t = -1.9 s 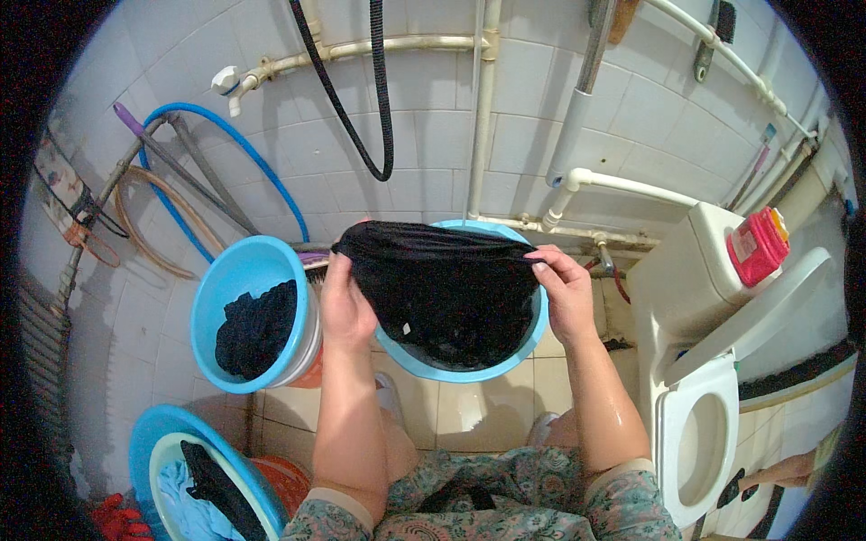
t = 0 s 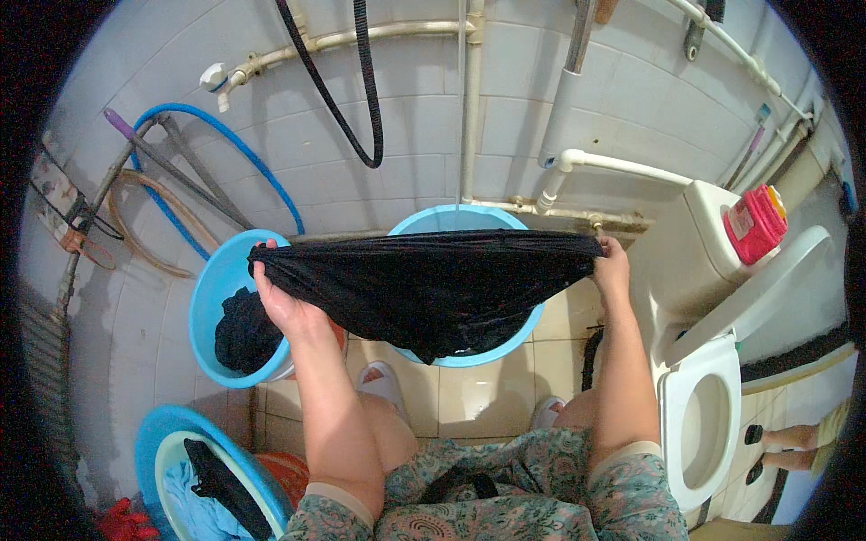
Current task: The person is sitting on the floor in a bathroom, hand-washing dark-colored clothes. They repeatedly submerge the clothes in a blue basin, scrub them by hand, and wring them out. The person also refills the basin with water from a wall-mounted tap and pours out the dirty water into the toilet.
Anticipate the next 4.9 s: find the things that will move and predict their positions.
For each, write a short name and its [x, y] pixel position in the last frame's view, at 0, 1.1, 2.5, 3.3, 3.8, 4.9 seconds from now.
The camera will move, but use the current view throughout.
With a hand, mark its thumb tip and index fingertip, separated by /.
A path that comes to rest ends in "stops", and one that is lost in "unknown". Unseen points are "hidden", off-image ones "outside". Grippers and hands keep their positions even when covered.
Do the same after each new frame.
black garment with white tag: [430, 284] [445, 300] [476, 298] [523, 199] [452, 293] [483, 262]
left hand: [255, 261]/[260, 241] [243, 275]/[251, 263] [458, 278]/[457, 248] [397, 258]/[393, 239] [374, 255]/[377, 239] [382, 262]/[385, 252]
right hand: [594, 253]/[592, 237] [613, 273]/[610, 259] [503, 353]/[510, 262] [579, 120]/[577, 102] [488, 274]/[461, 236] [530, 224]/[515, 195]

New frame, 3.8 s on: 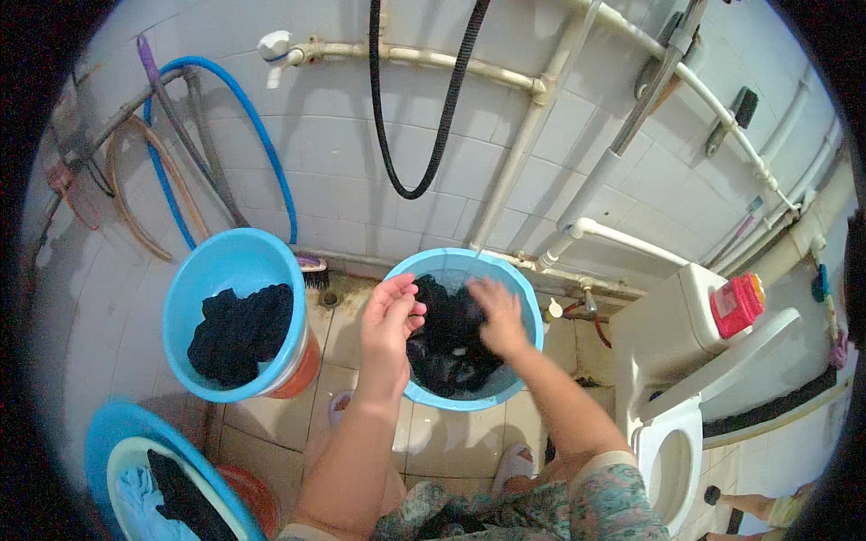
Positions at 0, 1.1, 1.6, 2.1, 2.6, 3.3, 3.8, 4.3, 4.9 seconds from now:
black garment with white tag: [453, 338] [485, 312] [463, 330] [460, 318] [456, 331] [450, 343] [469, 334] [454, 339] [451, 336]
left hand: [409, 294]/[410, 277] [411, 302]/[412, 291] [395, 306]/[394, 295] [401, 306]/[400, 295] [400, 308]/[400, 297] [425, 315]/[427, 304] [401, 315]/[401, 304] [403, 312]/[403, 299] [411, 313]/[413, 302]
right hand: [490, 324]/[473, 284] [536, 282]/[527, 253] [437, 348]/[434, 332] [410, 333]/[406, 319] [486, 315]/[491, 282] [462, 338]/[466, 323] [513, 335]/[508, 302] [432, 370]/[433, 316] [447, 376]/[449, 357]

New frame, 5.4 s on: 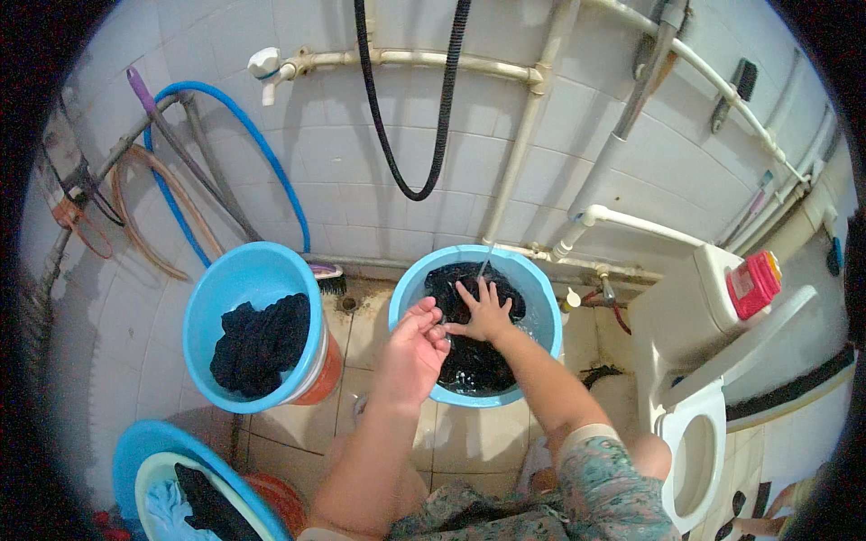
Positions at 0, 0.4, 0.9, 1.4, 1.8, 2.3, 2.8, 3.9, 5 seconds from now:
black garment with white tag: [475, 331] [480, 338] [474, 343] [476, 346] [483, 339] [475, 342] [494, 352] [476, 344] [526, 324]
left hand: [426, 313]/[429, 301] [421, 311]/[423, 300] [412, 314]/[414, 303] [430, 309]/[431, 298] [434, 312]/[434, 301] [431, 306]/[432, 301] [450, 305]/[450, 296] [403, 295]/[405, 287] [493, 340]/[480, 310]
right hand: [446, 332]/[462, 283] [460, 327]/[462, 318] [491, 378]/[488, 323] [499, 371]/[494, 358] [469, 375]/[464, 354] [473, 373]/[465, 359] unknown

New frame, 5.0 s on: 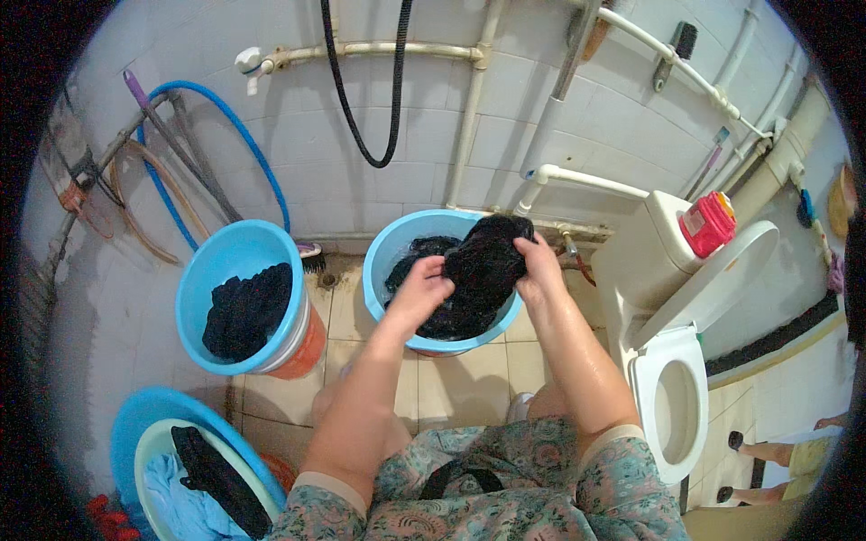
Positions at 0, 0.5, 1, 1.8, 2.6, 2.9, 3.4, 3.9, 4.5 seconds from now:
black garment with white tag: [482, 264] [484, 275] [432, 239] [500, 268] [513, 271] [482, 264] [485, 281] [490, 267] [474, 287]
left hand: [454, 282]/[443, 259] [459, 288]/[452, 261] [407, 237]/[413, 219] [451, 267]/[450, 251] [497, 291]/[490, 273] [436, 243]/[433, 233] [473, 258]/[476, 253] [459, 262]/[451, 237] [449, 258]/[451, 252]
right hand: [514, 238]/[513, 224] [510, 253]/[501, 250] [500, 271]/[502, 266] [552, 245]/[540, 240] [535, 245]/[517, 236] [543, 243]/[527, 237] [478, 296]/[480, 266] [529, 256]/[519, 247] [512, 256]/[505, 255]

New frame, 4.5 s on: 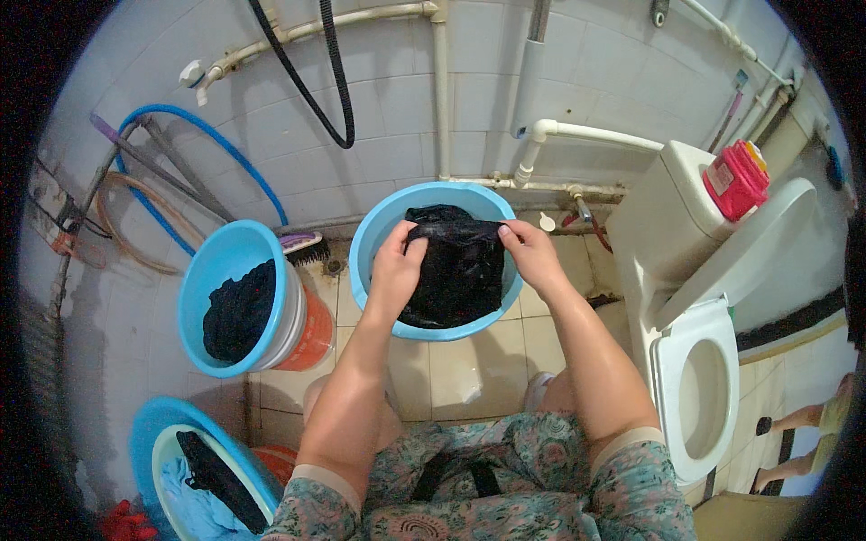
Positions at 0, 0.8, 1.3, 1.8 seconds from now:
black garment with white tag: [456, 268] [444, 269] [447, 284] [466, 288]
left hand: [425, 237]/[429, 230] [255, 222]/[276, 194] [271, 233]/[284, 218] [349, 274]/[352, 249]
right hand: [503, 227]/[498, 226] [612, 221]/[613, 201] [592, 237]/[594, 222] [587, 227]/[592, 216]

